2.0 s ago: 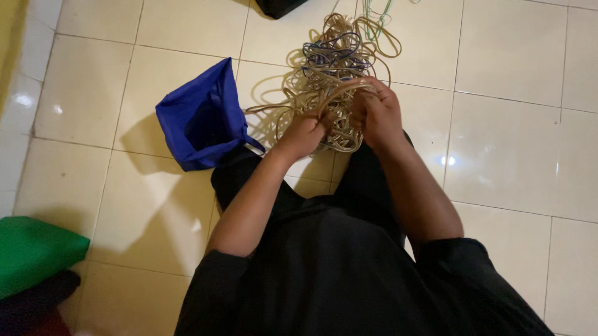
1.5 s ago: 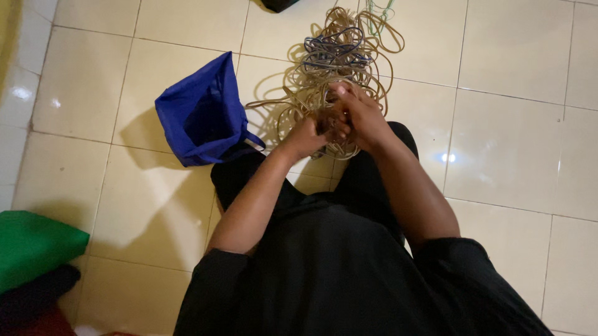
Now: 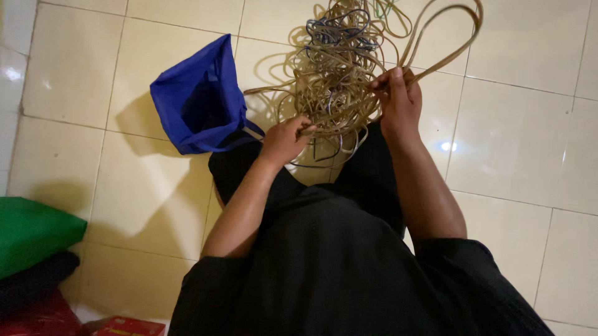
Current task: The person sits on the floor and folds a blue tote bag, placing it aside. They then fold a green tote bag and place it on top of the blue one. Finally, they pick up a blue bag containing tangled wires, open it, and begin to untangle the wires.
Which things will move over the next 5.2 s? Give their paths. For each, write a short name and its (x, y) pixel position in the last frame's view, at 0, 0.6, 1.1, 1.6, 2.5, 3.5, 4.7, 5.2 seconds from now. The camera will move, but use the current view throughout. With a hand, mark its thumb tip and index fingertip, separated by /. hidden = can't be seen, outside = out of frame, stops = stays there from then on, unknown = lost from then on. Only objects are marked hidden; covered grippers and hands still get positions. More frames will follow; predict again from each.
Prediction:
left hand: (313, 132)/(309, 126) (298, 106)/(290, 113) (307, 131)/(300, 118) (285, 113)/(277, 125) (317, 109)/(319, 110) (342, 129)/(343, 125) (342, 137)/(342, 126) (345, 169)/(344, 124)
right hand: (402, 69)/(388, 76) (441, 81)/(436, 82) (471, 77)/(459, 88) (475, 89)/(467, 93) (386, 97)/(382, 95) (353, 110)/(350, 115) (328, 134)/(336, 127) (405, 109)/(390, 126)

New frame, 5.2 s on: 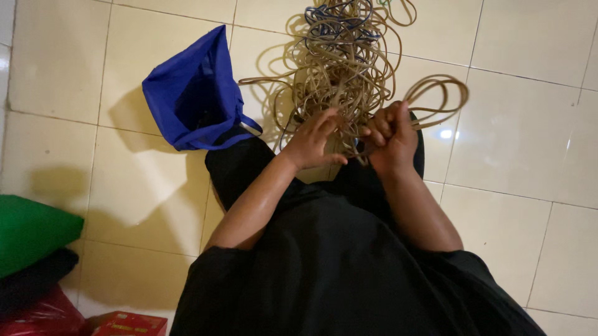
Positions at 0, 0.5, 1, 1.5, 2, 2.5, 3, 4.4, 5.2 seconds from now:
left hand: (345, 164)/(345, 117) (349, 122)/(346, 98) (313, 79)/(311, 73) (331, 96)/(323, 89) (293, 121)/(298, 111) (328, 77)/(311, 91) (306, 66)/(301, 72) (350, 127)/(345, 119) (329, 122)/(319, 89)
right hand: (409, 101)/(393, 120) (403, 123)/(388, 146) (439, 99)/(428, 109) (450, 83)/(443, 90) (560, 90)/(527, 98) (512, 94)/(502, 91) (464, 84)/(391, 90) (352, 105)/(350, 104) (409, 98)/(398, 108)

